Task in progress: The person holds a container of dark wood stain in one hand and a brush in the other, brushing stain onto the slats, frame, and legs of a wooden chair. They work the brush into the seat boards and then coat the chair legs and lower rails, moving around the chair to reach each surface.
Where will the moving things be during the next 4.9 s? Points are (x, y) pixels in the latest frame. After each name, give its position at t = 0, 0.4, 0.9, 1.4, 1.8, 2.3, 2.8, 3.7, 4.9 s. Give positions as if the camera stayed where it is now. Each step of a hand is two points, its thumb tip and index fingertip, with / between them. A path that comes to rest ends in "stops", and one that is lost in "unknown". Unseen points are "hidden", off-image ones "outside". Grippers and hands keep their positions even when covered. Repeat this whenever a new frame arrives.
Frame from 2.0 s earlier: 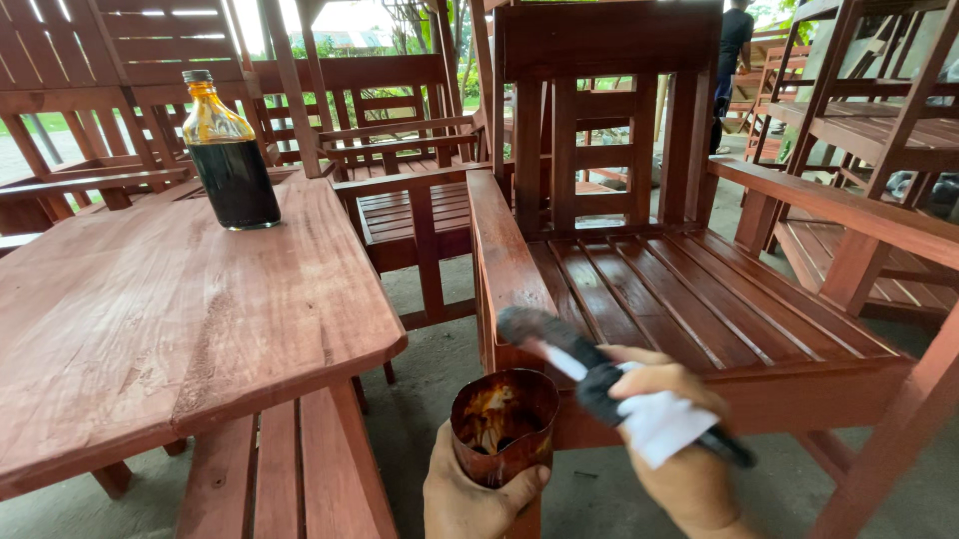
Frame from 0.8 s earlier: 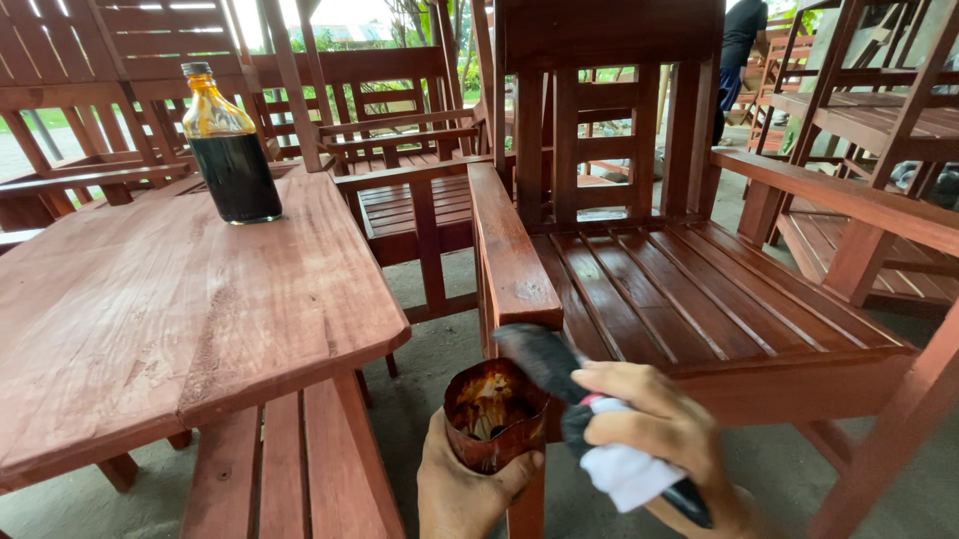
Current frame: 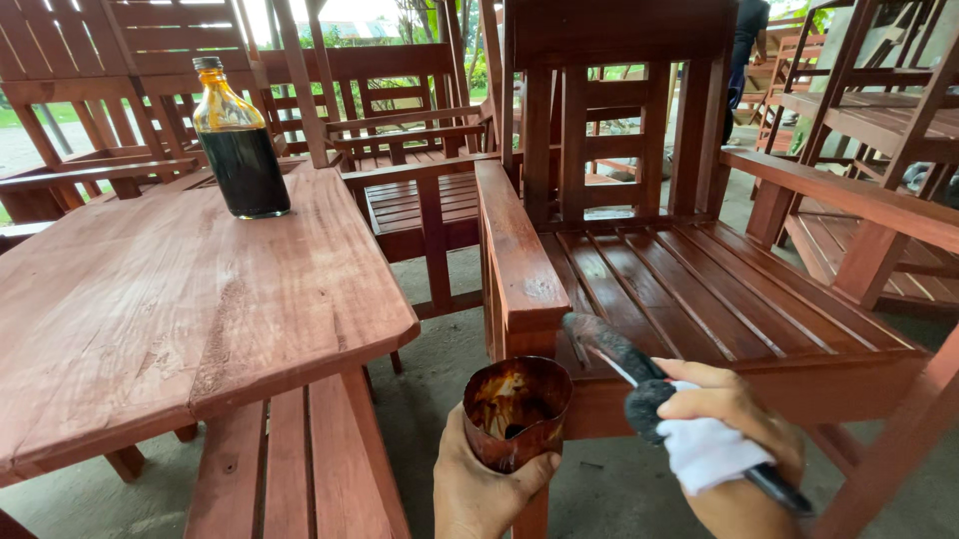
stained brown cup: (515, 415) (543, 418) (555, 442) (542, 460) (621, 454) (662, 460) (664, 441) (691, 458) (535, 488)
black brush wrapped in white cloth: (674, 410) (678, 369) (726, 428) (622, 448) (833, 427) (884, 429) (848, 430) (918, 468) (603, 430)
left hand: (557, 448)/(491, 391) (582, 466)/(520, 390) (592, 482)/(534, 408) (585, 493)/(524, 426) (663, 485)/(592, 422) (705, 488)/(636, 427) (707, 476)/(645, 412) (734, 500)/(678, 423) (577, 521)/(536, 463)
right hand: (665, 411)/(673, 404) (644, 385)/(674, 367) (721, 445)/(739, 428) (615, 464)/(622, 447) (814, 427)/(839, 421) (866, 431)/(887, 422) (846, 440)/(853, 429) (900, 473)/(917, 464) (601, 441)/(605, 429)

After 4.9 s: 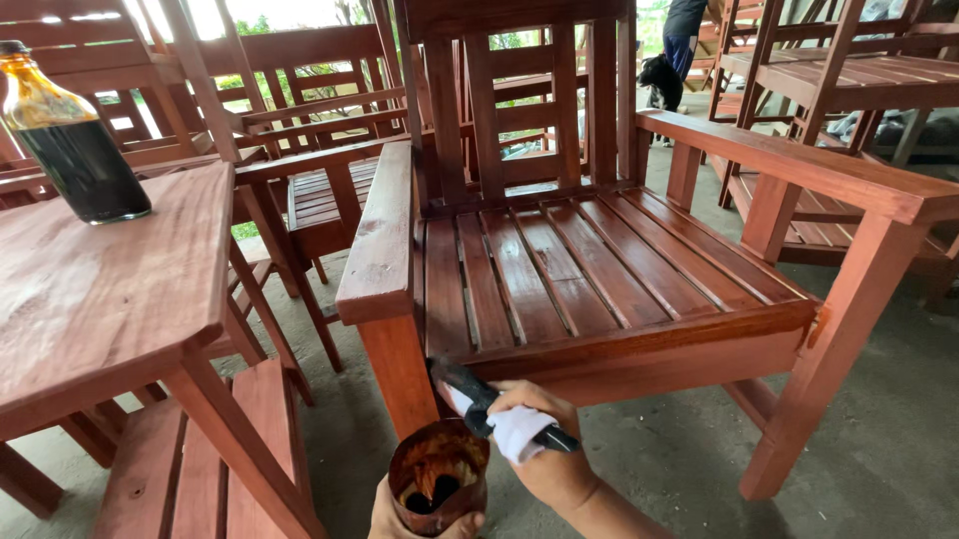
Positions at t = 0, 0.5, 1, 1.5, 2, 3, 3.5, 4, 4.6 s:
stained brown cup: (437, 476) (488, 467) (531, 480) (517, 491) (444, 511) (538, 454) (491, 469) (525, 466) (533, 464)
black brush wrapped in white cloth: (494, 410) (698, 371) (577, 489) (576, 489) (510, 432) (837, 398) (600, 437) (835, 397) (819, 407)
left hand: (475, 506)/(444, 450) (527, 514)/(466, 431) (578, 532)/(509, 439) (560, 533)/(533, 456) (467, 526)/(427, 483) (569, 478)/(521, 428) (526, 503)/(482, 449) (558, 489)/(507, 446) (567, 493)/(513, 439)
right hand: (493, 421)/(496, 409) (680, 380)/(698, 364) (574, 510)/(564, 496) (582, 530)/(584, 506) (507, 446)/(509, 435) (820, 397)/(832, 395) (604, 447)/(604, 442) (826, 400)/(837, 394) (809, 407)/(818, 408)

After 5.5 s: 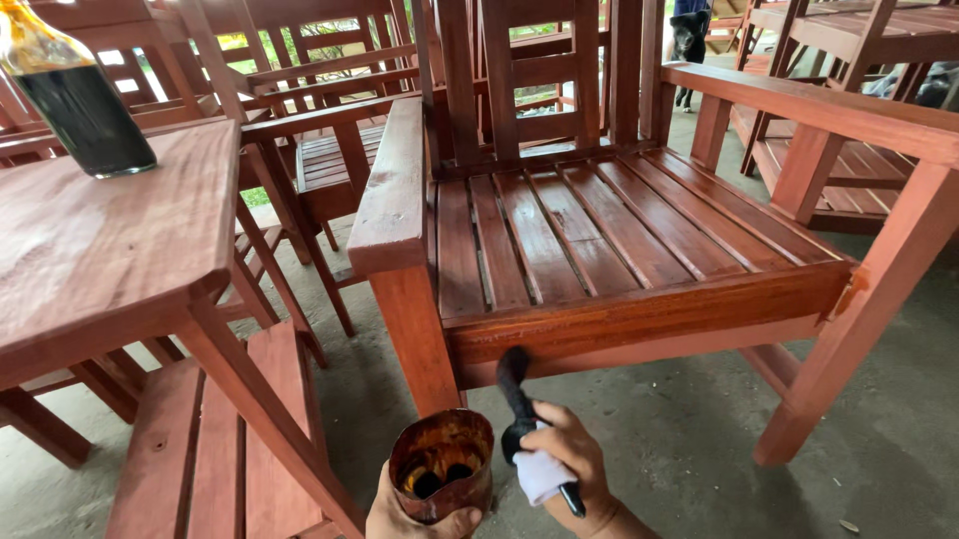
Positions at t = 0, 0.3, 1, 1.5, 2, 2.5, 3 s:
stained brown cup: (441, 466) (443, 458) (537, 426) (534, 433) (544, 433) (553, 428) (551, 429)
black brush wrapped in white cloth: (533, 434) (522, 425) (808, 379) (810, 383) (808, 384) (836, 361) (822, 396)
left hand: (473, 502)/(437, 438) (476, 492)/(432, 427) (569, 450)/(519, 398) (566, 455)/(516, 404) (572, 452)/(523, 406) (579, 440)/(528, 402) (582, 457)/(531, 403)
right hand: (523, 458)/(529, 441) (515, 438)/(519, 429) (808, 383)/(813, 373) (799, 380)/(810, 369) (810, 394)/(813, 383) (809, 373)/(827, 363) (809, 405)/(819, 393)

